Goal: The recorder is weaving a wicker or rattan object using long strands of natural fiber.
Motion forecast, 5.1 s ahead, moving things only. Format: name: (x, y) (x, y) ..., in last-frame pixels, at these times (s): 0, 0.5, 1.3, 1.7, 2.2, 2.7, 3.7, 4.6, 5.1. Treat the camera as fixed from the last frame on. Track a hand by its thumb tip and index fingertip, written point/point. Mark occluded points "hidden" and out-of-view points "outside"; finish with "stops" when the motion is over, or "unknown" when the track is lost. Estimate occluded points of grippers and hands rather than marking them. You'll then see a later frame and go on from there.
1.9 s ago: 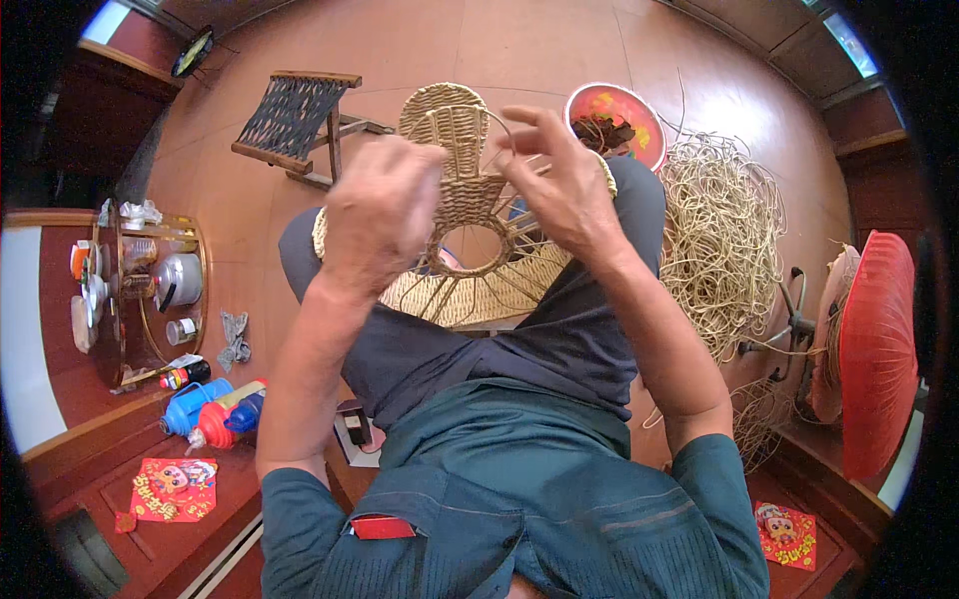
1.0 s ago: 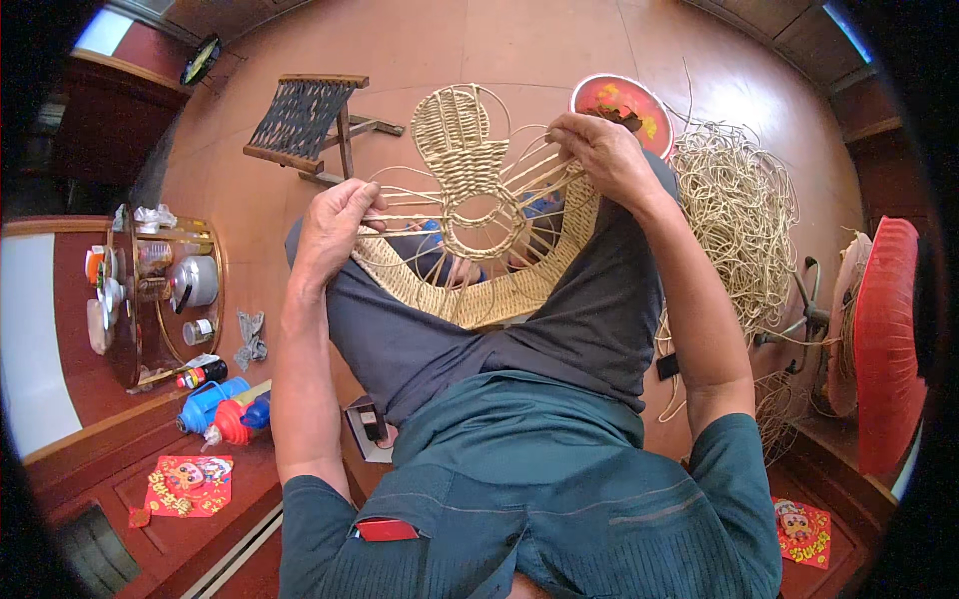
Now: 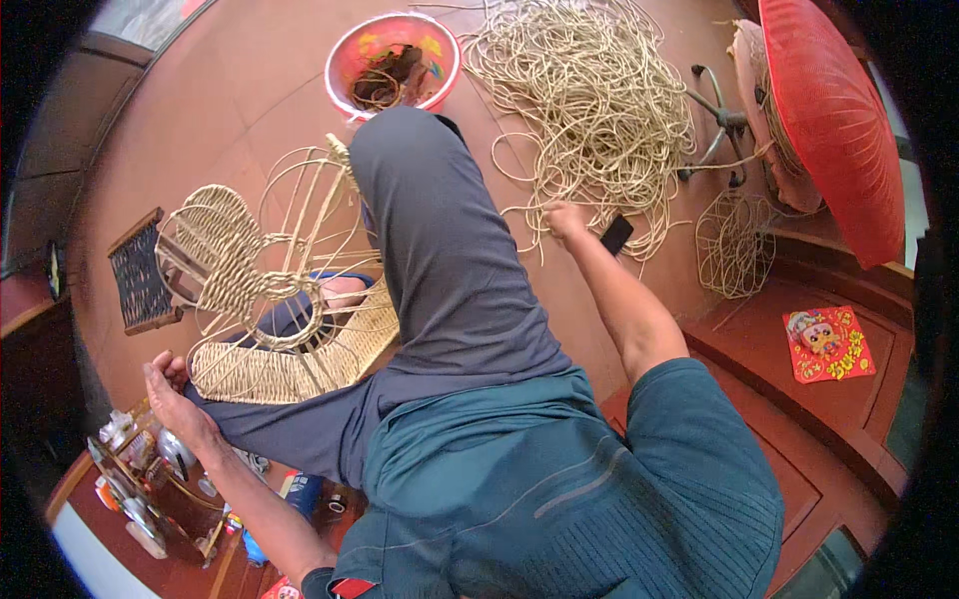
long fiber strand: hidden (474, 185) (490, 178) (389, 241) (314, 312) (372, 303) (293, 335) (378, 303) (418, 455)
left hand: (132, 401)/(149, 385) (125, 400)/(148, 387) (119, 409)/(133, 386) (303, 330)/(349, 316) (259, 423)/(279, 431) (165, 508)/(171, 506) (228, 420)/(243, 422) (155, 542)/(166, 537) (340, 366)/(308, 308)
right hand: (509, 216)/(506, 206) (490, 207)/(497, 186) (519, 151)/(518, 144) (356, 356)/(343, 357) (374, 240)/(333, 246) (583, 70)/(582, 78) (386, 194)/(366, 218) (646, 45)/(643, 41) (328, 235)/(308, 274)

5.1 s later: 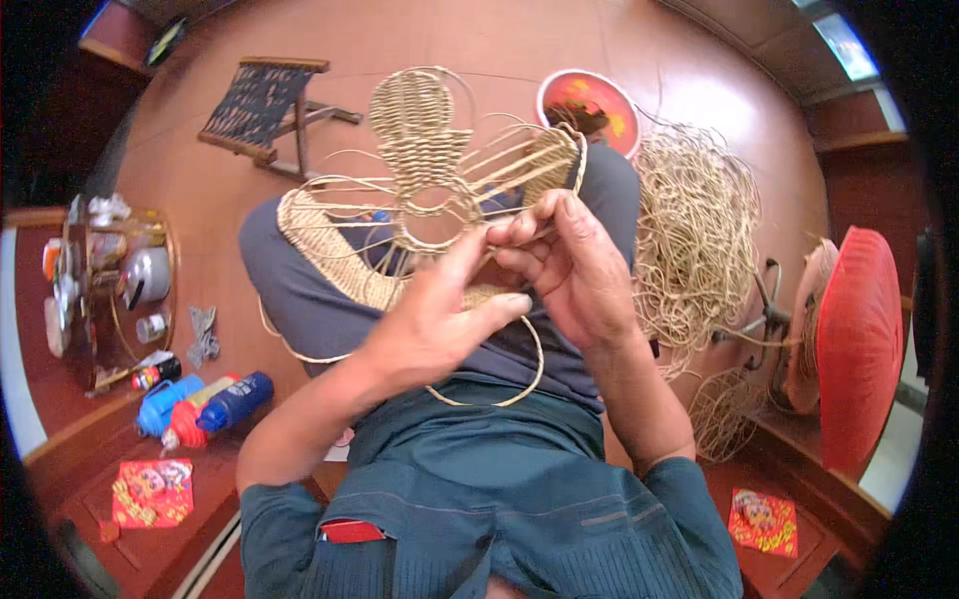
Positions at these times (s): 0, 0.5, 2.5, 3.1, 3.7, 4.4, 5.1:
long fiber strand: (502, 403) (306, 261) (285, 288) (285, 285) (280, 270) (281, 265) (285, 261)
left hand: (511, 285)/(505, 229) (243, 273)/(251, 290) (412, 128)/(417, 121) (403, 134)/(399, 118) (427, 119)/(426, 112) (428, 109)/(420, 105) (432, 115)/(428, 111)
right hand: (583, 197)/(546, 207) (543, 177)/(511, 190) (453, 118)/(459, 119) (427, 111)/(431, 105) (453, 101)/(457, 101) (441, 98)/(458, 106) (459, 109)/(455, 107)

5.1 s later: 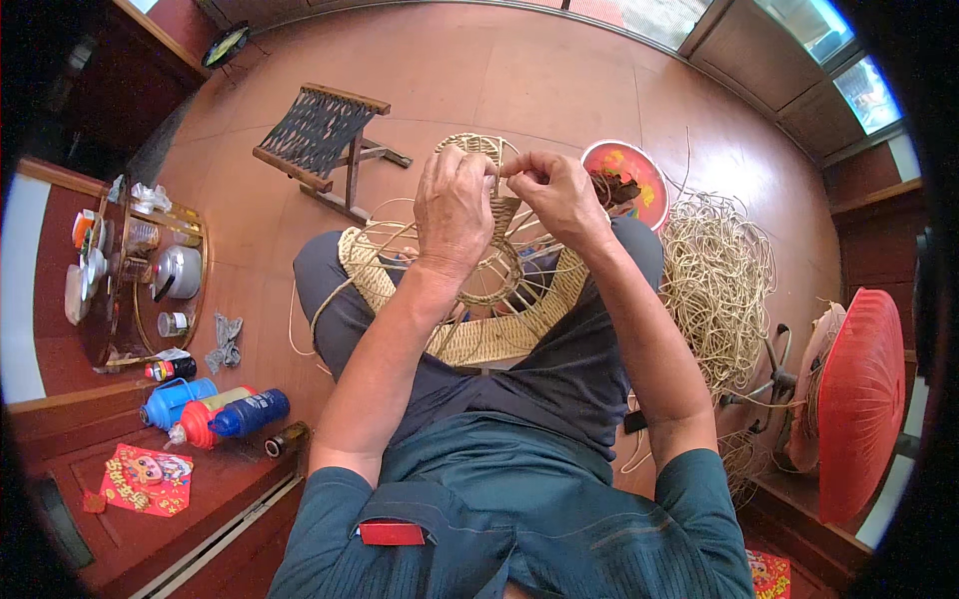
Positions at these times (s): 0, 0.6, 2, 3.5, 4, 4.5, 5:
long fiber strand: (337, 291) (341, 285) (434, 202) (433, 199) (335, 274) stops
left hand: (490, 178)/(488, 173) (485, 185)/(487, 180) (414, 208)/(419, 205) (413, 200)/(412, 187) (487, 184)/(485, 178) (489, 180)/(484, 174) (486, 188)/(487, 174)
right hand: (514, 175)/(510, 172) (515, 187)/(510, 179) (471, 209)/(481, 203) (500, 193)/(499, 184) (511, 171)/(514, 170) (504, 160)/(511, 166) (516, 171)/(506, 166)

